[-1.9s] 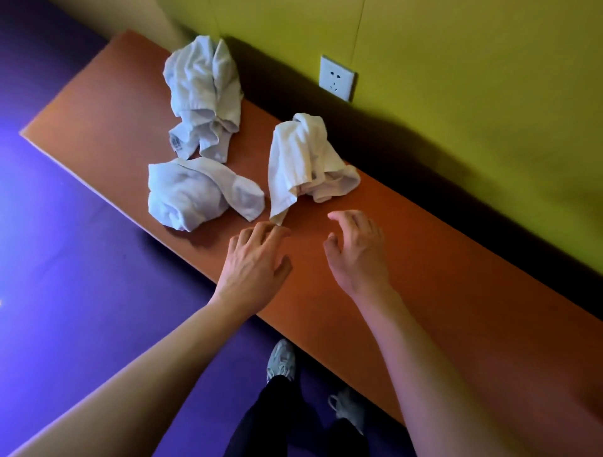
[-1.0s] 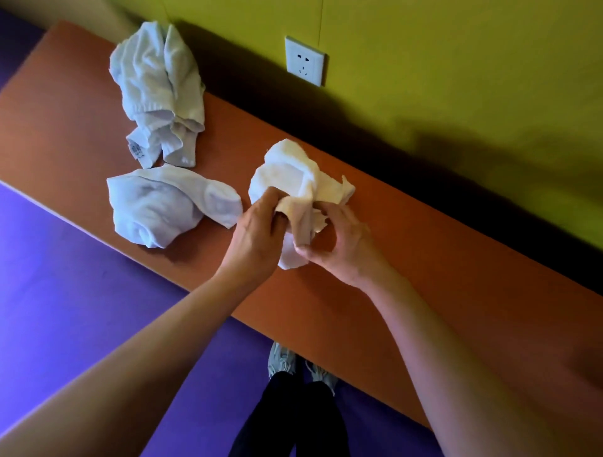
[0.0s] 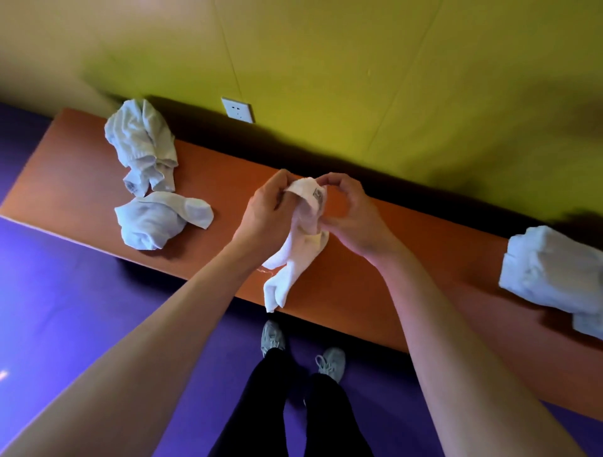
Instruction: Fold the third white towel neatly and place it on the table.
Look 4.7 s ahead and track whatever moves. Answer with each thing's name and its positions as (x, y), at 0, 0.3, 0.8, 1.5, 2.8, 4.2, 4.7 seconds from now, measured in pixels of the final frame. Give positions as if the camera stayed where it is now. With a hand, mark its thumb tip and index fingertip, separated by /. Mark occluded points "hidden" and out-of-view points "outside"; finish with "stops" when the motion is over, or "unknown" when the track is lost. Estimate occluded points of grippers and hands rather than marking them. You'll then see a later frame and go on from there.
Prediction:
white towel: (300, 236) (325, 246) (339, 243) (326, 295) (315, 251) (376, 279) (378, 279)
left hand: (293, 194)/(301, 197) (328, 176)/(320, 194) (287, 157)/(285, 184) (213, 210)/(224, 225) (275, 244)/(271, 230) (446, 356)/(452, 358) (435, 332)/(422, 349)
right hand: (313, 220)/(315, 187) (328, 220)/(339, 234) (356, 282)/(365, 266) (429, 336)/(429, 331) (419, 288)/(421, 288) (483, 253)/(481, 247) (468, 224)/(464, 223)

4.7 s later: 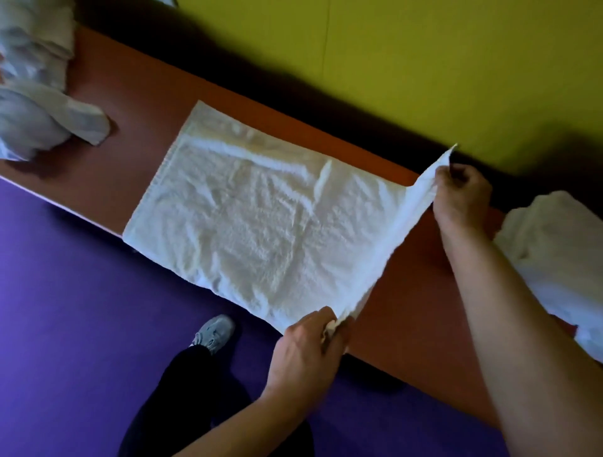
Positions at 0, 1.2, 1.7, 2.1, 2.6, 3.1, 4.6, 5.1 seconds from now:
white towel: (278, 226) (203, 204) (228, 206) (216, 223) (191, 208) (215, 181) (284, 193) (285, 199)
left hand: (349, 320)/(324, 342) (126, 243)/(118, 259) (140, 247)/(133, 251) (112, 264)/(111, 261) (86, 228)/(97, 224) (145, 123)/(146, 134) (252, 254)/(261, 211) (223, 273)/(248, 253)
right hand: (444, 169)/(441, 170) (216, 152)/(225, 148) (261, 301)/(273, 316) (260, 323)/(268, 325) (285, 275)/(276, 272) (311, 171)/(311, 175) (291, 248)/(303, 230) (272, 290)/(294, 243)

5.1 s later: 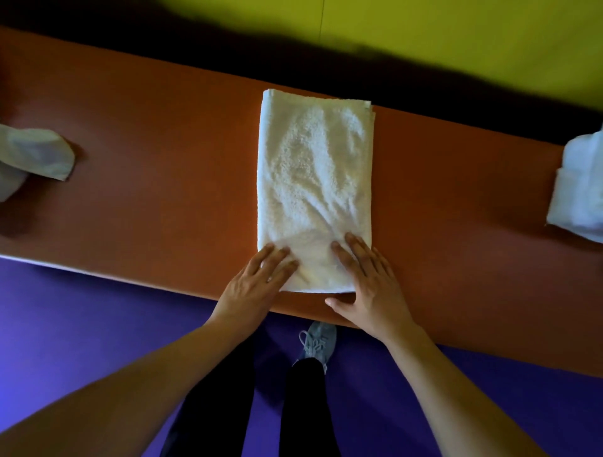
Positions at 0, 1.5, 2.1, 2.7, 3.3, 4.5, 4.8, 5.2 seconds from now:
white towel: (316, 191) (304, 222) (366, 209) (567, 231) outside outside stops
left hand: (267, 294)/(290, 264) (258, 220)/(242, 202) (333, 185)/(322, 158) outside outside outside outside (489, 157)/(485, 108)
right hand: (328, 299)/(341, 241) (339, 211)/(358, 225) (441, 208)/(439, 214) outside outside outside outside (546, 123)/(554, 81)

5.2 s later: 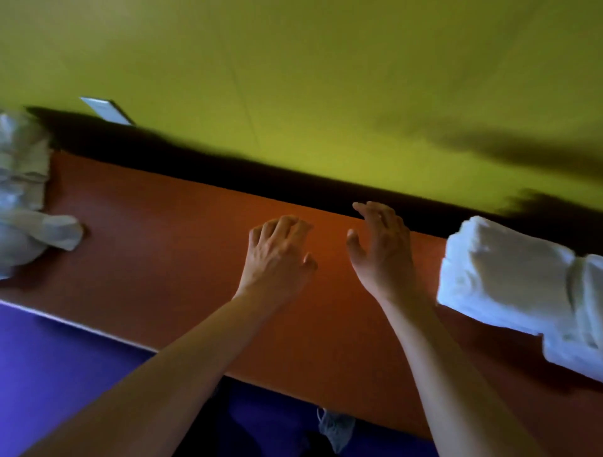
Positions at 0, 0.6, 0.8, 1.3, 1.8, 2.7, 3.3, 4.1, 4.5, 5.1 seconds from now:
white towel: (30, 240) (30, 240) (30, 240) (43, 245) (81, 268) (199, 293) (206, 252) (206, 186) (223, 281) (242, 281)
left hand: (309, 254)/(308, 224) (71, 264)/(65, 240) (28, 266)/(22, 244) outside (58, 273)/(55, 262) (70, 322)/(62, 311) outside outside (46, 309)/(50, 305) (105, 230)/(109, 222)
right hand: (356, 233)/(359, 207) (105, 226)/(107, 208) (59, 231)/(62, 215) (37, 246)/(40, 226) (83, 228)/(87, 227) (241, 262)/(240, 246) (409, 192)/(423, 194) (402, 252)/(376, 247) (333, 367)/(335, 370) (354, 284)/(360, 281)

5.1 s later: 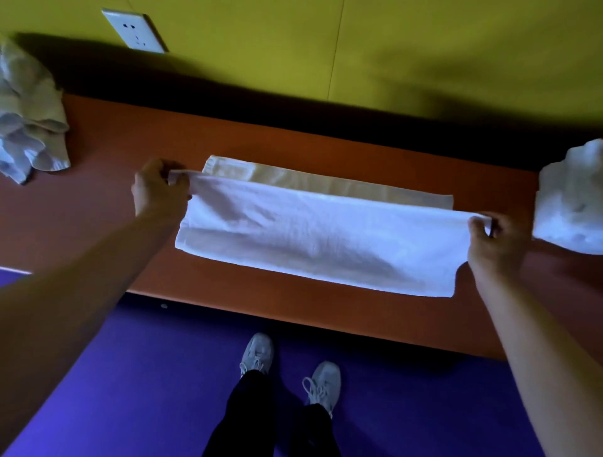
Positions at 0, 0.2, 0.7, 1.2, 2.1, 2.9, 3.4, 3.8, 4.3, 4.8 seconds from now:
white towel: (325, 231) (324, 228) (326, 224) (324, 224) (307, 239) (287, 269) (283, 237) (284, 236) (285, 240) (286, 295)
left hand: (179, 178)/(183, 169) (194, 161)/(198, 153) (227, 186)/(213, 166) (315, 262)/(314, 241) (287, 326)/(310, 310) (278, 360)/(270, 376) (224, 201)/(227, 213) (236, 218)/(223, 220) (253, 302)/(245, 308) (239, 346)/(239, 326)
right hand: (477, 219)/(476, 218) (467, 205)/(466, 206) (445, 207)/(459, 191) (397, 251)/(410, 226) (386, 305)/(390, 309) (368, 308)/(363, 301) (323, 184)/(325, 189) (321, 209)/(332, 198) (338, 279)/(344, 281) (354, 326)/(347, 324)

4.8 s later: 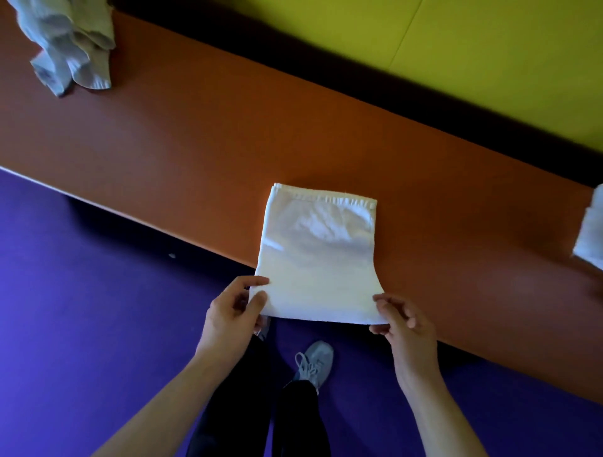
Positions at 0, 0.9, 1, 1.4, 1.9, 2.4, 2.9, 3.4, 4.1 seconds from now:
white towel: (318, 256) (319, 219) (321, 221) (337, 233) (584, 281) outside outside outside outside
left hand: (262, 296)/(265, 277) (271, 213)/(253, 204) (274, 229)/(260, 218) (285, 239)/(283, 229) (435, 251)/(433, 229) outside outside outside outside
right hand: (380, 301)/(375, 297) (366, 223)/(387, 223) (356, 239)/(375, 246) (375, 253)/(383, 251) (579, 319)/(577, 300) outside outside outside outside

